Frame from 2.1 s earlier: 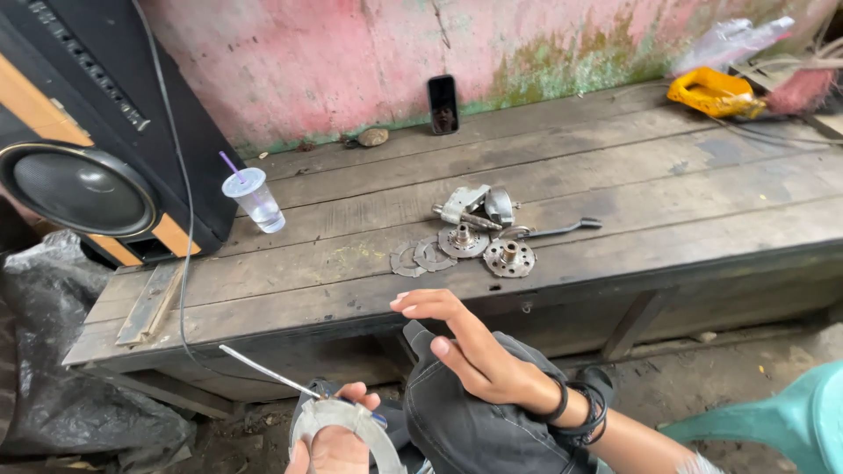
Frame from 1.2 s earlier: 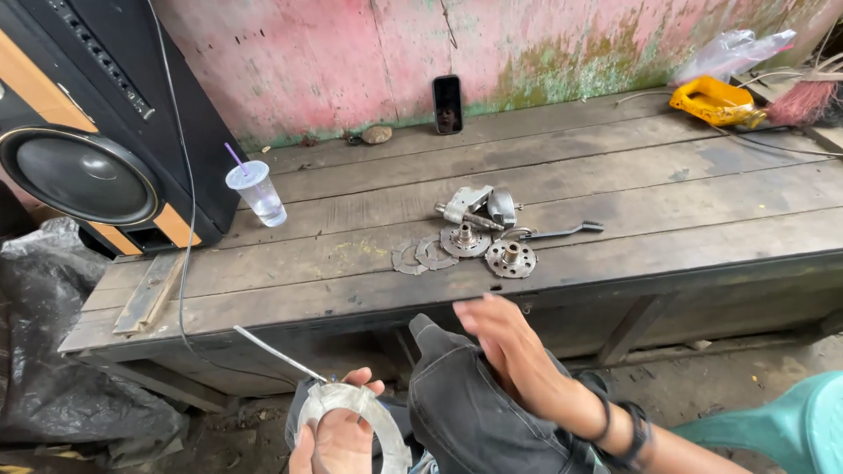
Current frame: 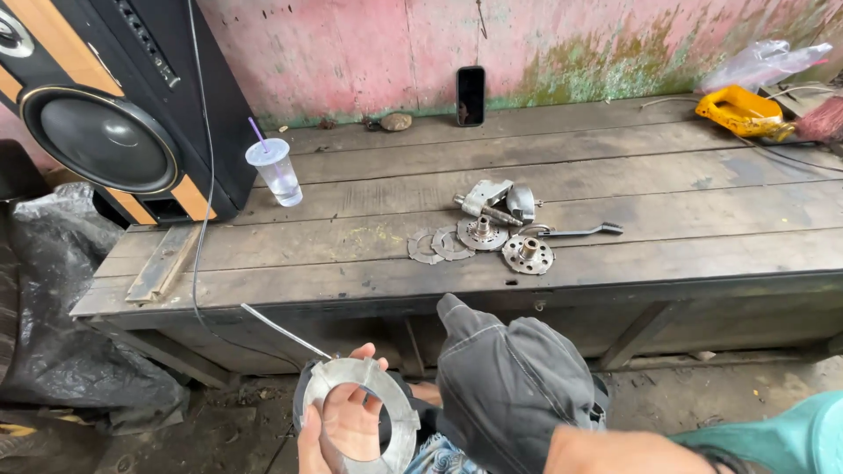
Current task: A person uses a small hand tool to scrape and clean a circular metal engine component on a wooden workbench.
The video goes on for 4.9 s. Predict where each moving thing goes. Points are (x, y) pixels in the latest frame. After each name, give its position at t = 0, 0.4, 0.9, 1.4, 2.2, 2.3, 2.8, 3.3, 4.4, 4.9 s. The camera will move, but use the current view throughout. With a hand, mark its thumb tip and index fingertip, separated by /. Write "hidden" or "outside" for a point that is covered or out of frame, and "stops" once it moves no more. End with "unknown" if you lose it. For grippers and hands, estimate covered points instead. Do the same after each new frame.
notched silver metal ring: (358, 419) (370, 421) (375, 423) (480, 439) (417, 425) (429, 409) (482, 425) (493, 428) stops
blue-handled screwdriver: (316, 350) (321, 353) (331, 358) (473, 365) (602, 319) (585, 305) (561, 432) (569, 455) (581, 449) (582, 455)
left hand: (308, 398)/(364, 376) (312, 405)/(370, 378) (323, 410)/(380, 381) (444, 421)/(506, 429) (366, 412)/(428, 387) (375, 402)/(413, 352) (430, 430)/(473, 360) (443, 438)/(475, 369) (469, 438)/(484, 370) (468, 446)/(485, 374)
right hand: outside (482, 318)/(456, 311) (650, 297)/(591, 255) (557, 353)/(567, 337) (575, 287)/(566, 293) (575, 295)/(552, 297) (559, 427)/(533, 422) (533, 407)/(537, 420) (529, 404)/(539, 408) (532, 405)/(536, 406)

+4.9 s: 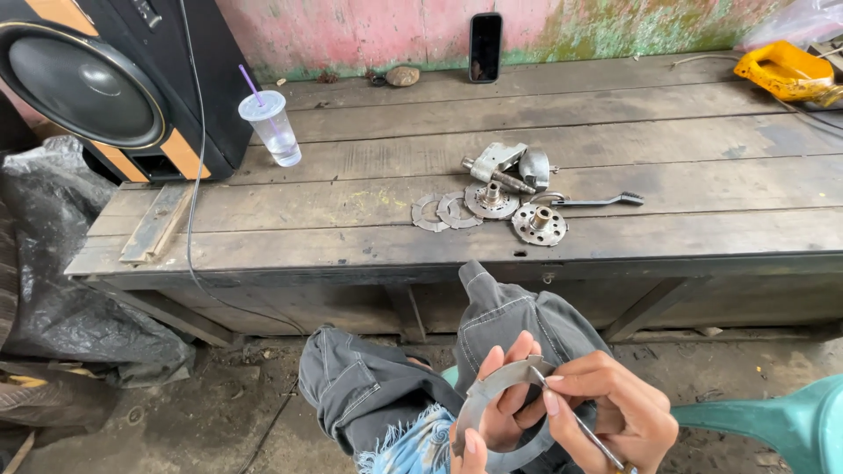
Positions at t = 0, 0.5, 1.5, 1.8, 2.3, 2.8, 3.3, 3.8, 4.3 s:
blue-handled screwdriver: (599, 445) (586, 432) (584, 435) (586, 435) (600, 441) (576, 437) (592, 435) (584, 436) (590, 446)
right hand: (546, 389)/(550, 389) (540, 379)/(545, 391) (536, 382)/(539, 390) (538, 380)/(539, 390) (542, 382)/(543, 392) (532, 387)/(535, 403) (539, 378)/(541, 392) (536, 379)/(537, 391) (536, 382)/(531, 390)

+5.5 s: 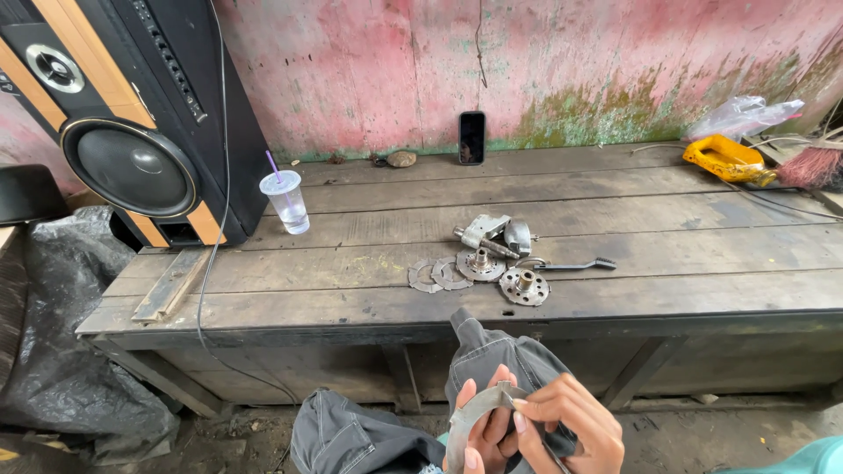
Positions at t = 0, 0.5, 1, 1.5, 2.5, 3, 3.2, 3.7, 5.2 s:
blue-handled screwdriver: (558, 461) (559, 462) (565, 457) (557, 460) (557, 453) (543, 447) (560, 454) (554, 453) (559, 458)

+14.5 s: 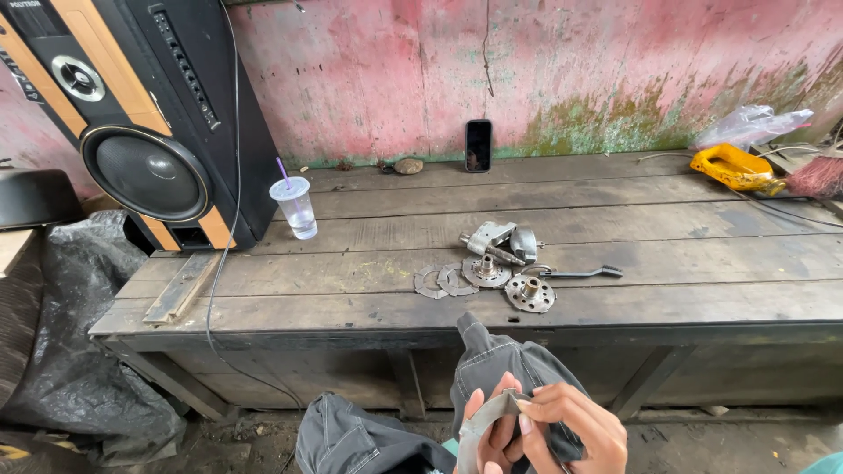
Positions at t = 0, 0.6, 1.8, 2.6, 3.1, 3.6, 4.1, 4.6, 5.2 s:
notched silver metal ring: (499, 438) (500, 439) (500, 438) (499, 437) (499, 439) (497, 437) (498, 437) (507, 391) (503, 378)
blue-handled screwdriver: (564, 466) (555, 466) (562, 465) (565, 463) (566, 465) (564, 464) (567, 461) (598, 423) (588, 410)
left hand: (489, 467)/(482, 397) (489, 467)/(483, 395) (488, 467)/(482, 395) (490, 466)/(481, 394) (491, 463)/(480, 394) (491, 464)/(480, 393) (491, 460)/(481, 392) (479, 391)/(496, 332) (481, 374)/(486, 322)
right hand: (525, 407)/(521, 419) (524, 413)/(522, 428) (526, 407)/(521, 421) (523, 407)/(520, 420) (523, 406)/(519, 419) (523, 407)/(518, 419) (524, 402)/(519, 414) (549, 364)/(546, 365) (544, 370)/(525, 345)

